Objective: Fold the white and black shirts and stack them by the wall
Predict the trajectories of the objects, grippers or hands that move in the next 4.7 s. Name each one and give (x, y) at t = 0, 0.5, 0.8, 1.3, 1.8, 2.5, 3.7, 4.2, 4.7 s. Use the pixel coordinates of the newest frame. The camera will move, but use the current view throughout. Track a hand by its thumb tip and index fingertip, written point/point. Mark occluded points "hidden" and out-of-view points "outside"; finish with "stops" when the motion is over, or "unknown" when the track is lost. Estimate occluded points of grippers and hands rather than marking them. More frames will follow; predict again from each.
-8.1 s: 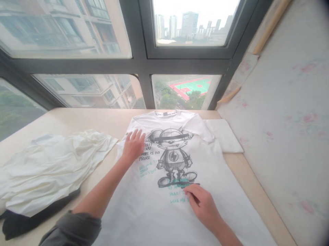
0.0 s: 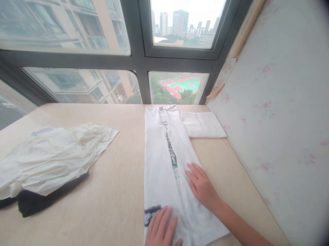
white T-shirt with cartoon print: (172, 161) (173, 166) (168, 168) (168, 171) stops
right hand: (193, 179)/(184, 172) (192, 233)/(185, 223) outside/(199, 239) (220, 241)/(209, 236) outside (195, 239)/(184, 234) outside/(176, 242) outside/(197, 245) outside

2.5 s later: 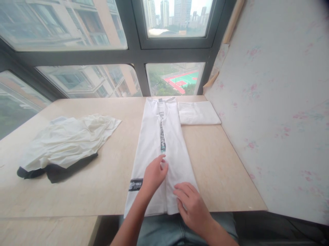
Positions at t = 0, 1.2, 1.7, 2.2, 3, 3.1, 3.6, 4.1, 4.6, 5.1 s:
white T-shirt with cartoon print: (162, 152) (163, 150) (162, 150) (162, 152) (167, 178) (168, 171) (165, 157) (165, 157) (164, 158) (166, 161)
left hand: (166, 165)/(166, 158) (163, 141)/(165, 136) (145, 191)/(151, 184) (140, 210)/(148, 199) (133, 218)/(147, 215) (138, 181)/(145, 176) (141, 146)/(141, 142) (140, 158)/(138, 151) (140, 193)/(135, 182) (143, 205)/(139, 190)
right hand: (182, 200)/(173, 195) (171, 217)/(167, 202) (189, 210)/(182, 203) (188, 211)/(179, 207) (217, 204)/(208, 209) (198, 164)/(192, 161) (185, 138)/(183, 134) (189, 146)/(187, 140) (197, 172)/(194, 166) (203, 182)/(198, 174)

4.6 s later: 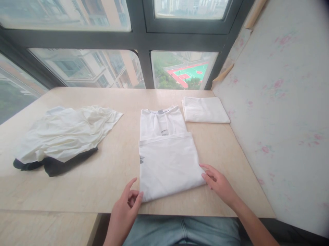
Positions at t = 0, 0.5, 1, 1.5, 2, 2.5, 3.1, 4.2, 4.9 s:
white T-shirt with cartoon print: (168, 156) (170, 159) (171, 182) (167, 158) (167, 158) (168, 155) (168, 156) (170, 157) (170, 160)
left hand: (143, 192)/(137, 179) (146, 205)/(141, 188) (121, 194)/(119, 181) (141, 144)/(137, 139) (143, 141)/(142, 140) (141, 146)/(137, 140) (145, 186)/(140, 176) (149, 174)/(139, 165) (157, 172)/(152, 159)
right hand: (203, 174)/(199, 166) (209, 185)/(203, 175) (227, 167)/(224, 165) (190, 132)/(189, 130) (186, 129)/(185, 129) (194, 133)/(194, 131) (206, 169)/(203, 169) (200, 162)/(201, 159) (194, 149)/(192, 143)

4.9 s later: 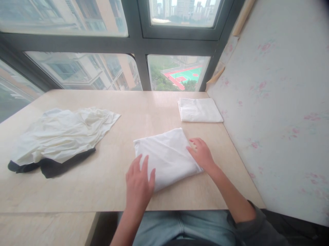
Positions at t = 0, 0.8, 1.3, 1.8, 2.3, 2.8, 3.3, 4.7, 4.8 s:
white T-shirt with cartoon print: (167, 159) (166, 158) (166, 161) (166, 165) (177, 159) (200, 102) (200, 108) stops
cream shirt: (67, 133) (67, 133) (67, 133) (67, 133) (67, 133) (67, 133) (67, 133) (77, 133) (79, 133)
left hand: (154, 170)/(149, 158) (161, 162)/(157, 150) (145, 162)/(136, 152) (144, 163)/(145, 163) (158, 151)/(154, 150) (184, 100)/(180, 99) (177, 116)/(178, 115) unknown
right hand: (189, 147)/(187, 142) (167, 155)/(161, 145) (185, 146)/(186, 136) (186, 150)/(187, 151) (200, 145)/(198, 144) (224, 96)/(225, 94) (194, 132)/(190, 127) (185, 147)/(183, 140) (185, 147)/(183, 140)

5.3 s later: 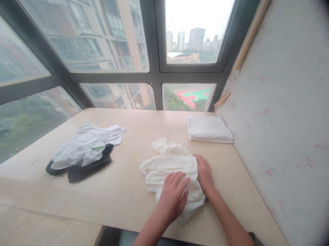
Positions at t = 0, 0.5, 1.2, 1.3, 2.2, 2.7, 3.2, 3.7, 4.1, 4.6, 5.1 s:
cream shirt: (172, 176) (170, 182) (167, 188) (165, 187) (174, 184) (185, 181) (184, 180) (182, 188) (184, 186) (181, 187) (180, 187)
left hand: (185, 192)/(190, 181) (155, 189)/(159, 186) (145, 182)/(147, 180) (140, 176)/(143, 174) (144, 199)/(143, 183) (145, 184)/(145, 173) (153, 200)/(154, 191) (141, 180)/(143, 176) (156, 198)/(156, 180) (155, 187)/(158, 185) (159, 185)/(157, 190)
right hand: (197, 166)/(193, 157) (175, 181)/(168, 179) (188, 201)/(184, 181) (185, 203)/(184, 180) (197, 194)/(195, 179) (210, 166)/(206, 160) (187, 204)/(183, 198) (198, 198)/(193, 196) (213, 185)/(210, 183) (210, 194)/(200, 189) (202, 194)/(196, 194)

